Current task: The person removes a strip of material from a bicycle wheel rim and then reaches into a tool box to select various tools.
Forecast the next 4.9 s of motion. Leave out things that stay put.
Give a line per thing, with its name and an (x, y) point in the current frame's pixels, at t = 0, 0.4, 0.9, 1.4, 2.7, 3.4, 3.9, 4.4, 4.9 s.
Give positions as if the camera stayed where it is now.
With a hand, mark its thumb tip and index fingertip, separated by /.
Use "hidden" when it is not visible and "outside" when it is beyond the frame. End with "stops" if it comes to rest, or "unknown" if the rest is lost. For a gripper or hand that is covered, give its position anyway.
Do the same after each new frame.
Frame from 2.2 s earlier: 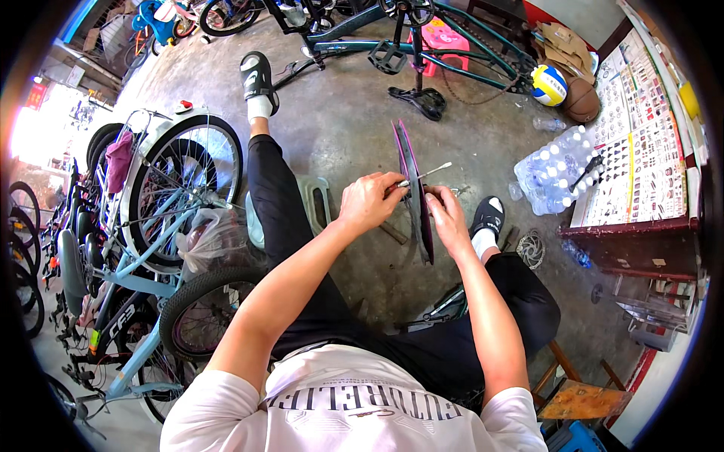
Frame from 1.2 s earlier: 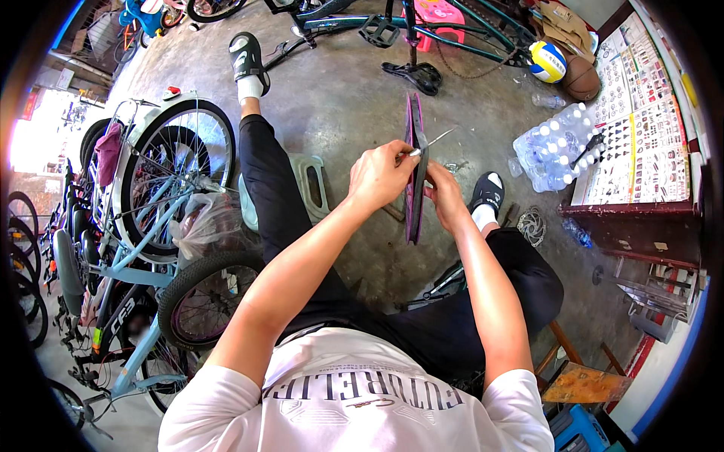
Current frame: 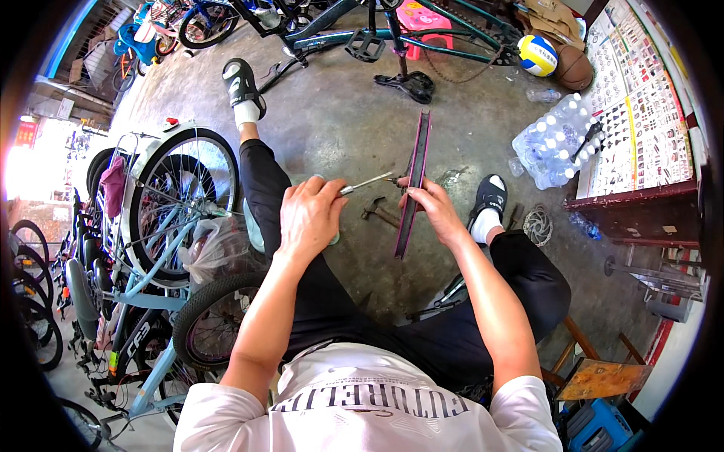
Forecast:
purple spoked bicycle wheel: (413, 184) (413, 184) (414, 177) (406, 169) (411, 175) (408, 166) (410, 169) stops
red-handled screwdriver: (350, 189) (352, 197) (382, 236) (371, 227) (374, 208) (385, 198) (381, 196) stops
black rubber rim strip: (417, 164) (419, 164) (419, 163) (407, 163) (426, 156) (410, 148) (411, 154) (422, 156) (424, 153)
left hand: (343, 199)/(343, 184) (346, 209)/(343, 196) (374, 251)/(372, 235) (375, 252)/(364, 223) (364, 218)/(375, 204) (366, 233)/(367, 214) (372, 218)/(370, 209) (366, 204)/(371, 189) (364, 210)/(370, 194)
right hand: (412, 189)/(401, 184) (416, 187)/(403, 181) (428, 161)/(410, 161) (419, 146)/(405, 146) (434, 147)/(417, 148) (418, 140)/(404, 141) (416, 141)/(403, 142) (432, 139)/(417, 140) (433, 139)/(417, 140)

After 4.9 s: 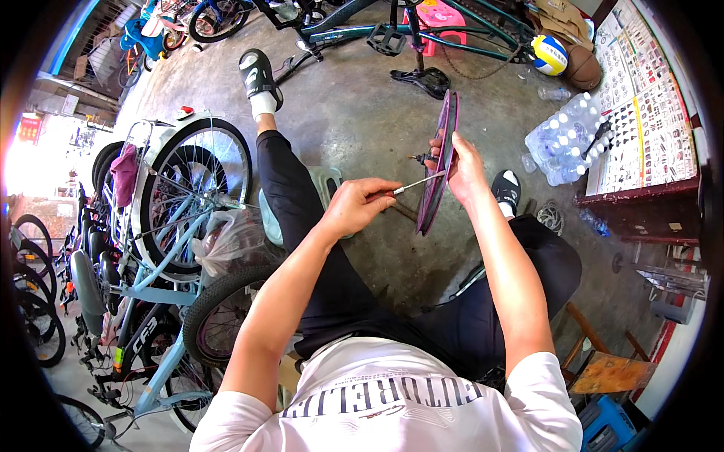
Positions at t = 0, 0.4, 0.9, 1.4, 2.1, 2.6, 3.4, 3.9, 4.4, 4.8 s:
purple spoked bicycle wheel: (437, 162) (441, 162) (437, 162) (431, 155) (436, 181) (436, 147) (445, 152) (439, 152) (433, 153) (426, 151)
red-handled screwdriver: (402, 189) (414, 195) (423, 188) (410, 167) (412, 158) (413, 151) (429, 167) (428, 174) (425, 169) (415, 167)
black rubber rim strip: (447, 145) (457, 145) (452, 152) (441, 145) (441, 135) (441, 127) (459, 130) (452, 130) (443, 133) (445, 134)
left hand: (390, 200)/(396, 184) (404, 207)/(408, 191) (411, 201)/(414, 185) (403, 181)/(403, 165) (432, 136)/(430, 132) (404, 157)/(402, 150) (423, 179)/(417, 170) (422, 189)/(415, 180) (422, 191)/(415, 179) (406, 184)/(403, 171)
right hand: (456, 131)/(440, 132) (461, 134)/(454, 138) (464, 173)/(453, 148) (451, 171)/(454, 160) (434, 157)/(439, 147) (445, 151)/(451, 132) (457, 146)/(462, 141) (452, 152)/(457, 149) (457, 147)/(459, 144) (460, 137)/(459, 134)

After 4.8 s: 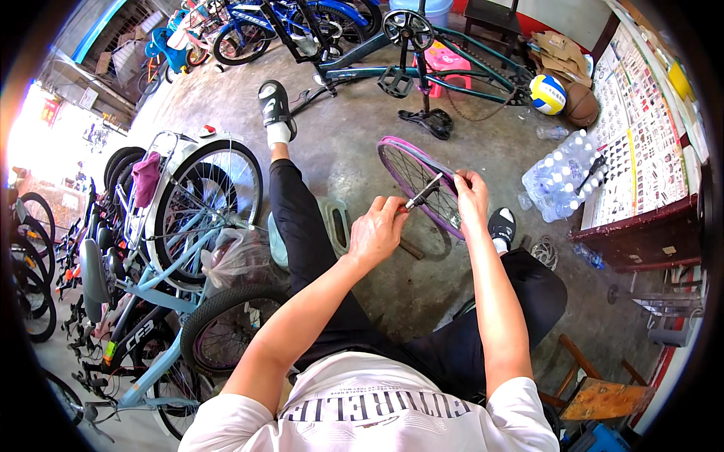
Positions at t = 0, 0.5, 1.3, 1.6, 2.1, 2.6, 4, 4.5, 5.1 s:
purple spoked bicycle wheel: (425, 188) (426, 190) (430, 193) (430, 201) (432, 207) (435, 217) (417, 229) stops
red-handled screwdriver: (413, 201) (417, 184) (421, 193) (413, 170) (417, 171) (418, 191) (411, 190) (375, 185) (380, 225)
black rubber rim strip: (443, 173) (435, 170) (439, 181) (438, 184) (441, 186) (443, 190) (416, 202) stops
left hand: (404, 216)/(402, 205) (410, 197)/(406, 188) (413, 208)/(411, 195) (404, 182)/(403, 173) (408, 178)/(406, 173) (408, 202)/(410, 190) (405, 192)/(398, 187) (373, 188)/(372, 194) (400, 230)/(399, 237)
right hand: (457, 175)/(456, 173) (450, 181)/(448, 174) (429, 195)/(445, 199) (428, 215)/(438, 214) (433, 195)/(450, 184) (433, 206)/(446, 190) (423, 208)/(416, 226) (424, 215)/(424, 230) (420, 209)/(418, 221)

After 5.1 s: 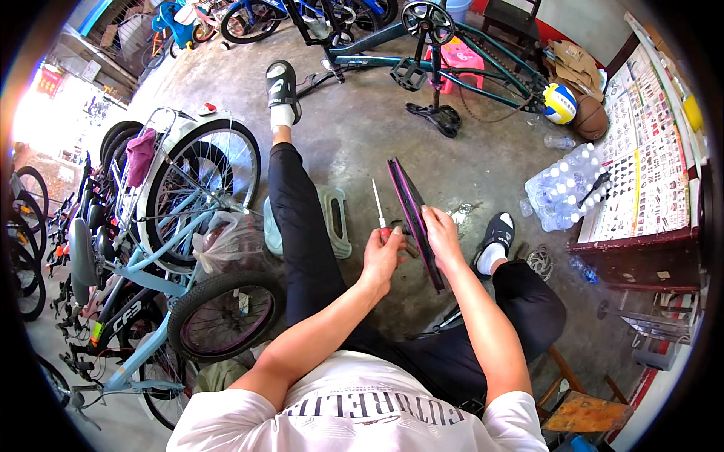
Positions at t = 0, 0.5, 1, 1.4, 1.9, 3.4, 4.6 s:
purple spoked bicycle wheel: (415, 225) (409, 218) (397, 202) (380, 191) (400, 188) (435, 186) (430, 183)
red-handled screwdriver: (381, 219) (382, 204) (367, 158) (345, 145) (375, 141) (419, 131) (419, 129)
black rubber rim strip: (419, 203) (440, 219) (454, 185) (482, 162) (528, 173) (630, 205) hidden
left hand: (402, 227)/(400, 233) (395, 215)/(393, 220) (382, 172)/(383, 177) (360, 157)/(358, 165) (391, 151)/(388, 158) (428, 145)/(413, 147) (425, 143)/(410, 145)
right hand: (424, 207)/(420, 218) (441, 226)/(446, 230) (467, 191)/(468, 196) (518, 149)/(515, 152) (551, 139)/(549, 140) (684, 192)/(679, 185) (597, 203)/(595, 199)

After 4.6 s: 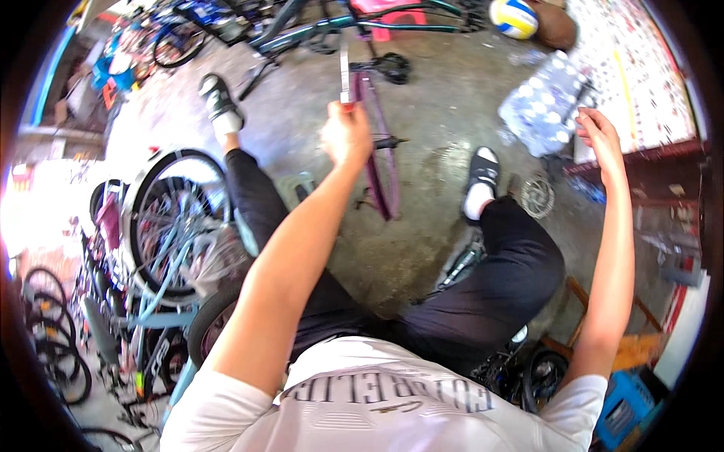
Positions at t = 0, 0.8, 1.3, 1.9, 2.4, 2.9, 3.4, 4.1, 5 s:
purple spoked bicycle wheel: (377, 145) (376, 158) (376, 147) (377, 147) (379, 148) (383, 144) (388, 141) (399, 159) (381, 151)
red-handled screwdriver: (346, 93) (364, 153) (362, 199) (365, 197) (377, 193) (382, 188) (368, 204) (345, 233) (362, 153)
left hand: (357, 106)/(343, 113) (367, 159)/(370, 165) (363, 211)/(356, 199) (356, 195)/(378, 205) (371, 196)/(390, 207) (375, 190)/(393, 202) (362, 209)/(377, 219) (357, 241)/(349, 234) (372, 164)/(372, 162)
right hand: (580, 118)/(578, 113) (388, 179)/(389, 169) (385, 154)/(387, 146) (394, 159)/(401, 155) (395, 160)/(401, 156) (396, 154)/(396, 151) (404, 134)/(401, 131) (412, 110)/(411, 109) (399, 159)/(404, 159)

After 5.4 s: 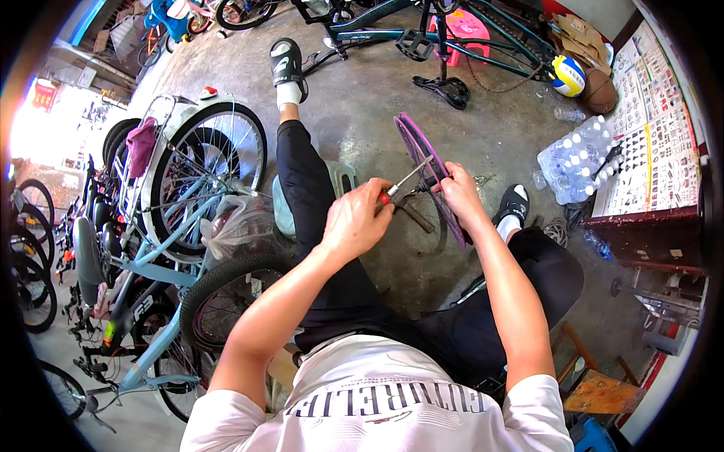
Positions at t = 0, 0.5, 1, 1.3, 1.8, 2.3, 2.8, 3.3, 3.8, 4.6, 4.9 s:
red-handled screwdriver: (394, 189) (396, 177) (399, 164) (401, 156) (409, 156) (405, 155) (402, 153) (411, 162) stops
left hand: (389, 207)/(384, 186) (407, 148)/(404, 145) (402, 141)/(401, 141) (394, 156)/(390, 154) (402, 158)/(396, 154) (414, 140)/(412, 135) (396, 156)/(393, 151) (404, 170)/(404, 162) (402, 177)/(404, 168) (395, 173)/(398, 164) (396, 173)/(399, 164)
right hand: (444, 179)/(437, 169) (433, 179)/(425, 167) (419, 185)/(414, 173) (431, 181)/(425, 169) (439, 181)/(431, 167) (431, 180)/(425, 169) (441, 177)/(432, 166) (455, 173)/(448, 161) (454, 172)/(450, 145) (449, 165)/(450, 154) (452, 164)/(455, 161)

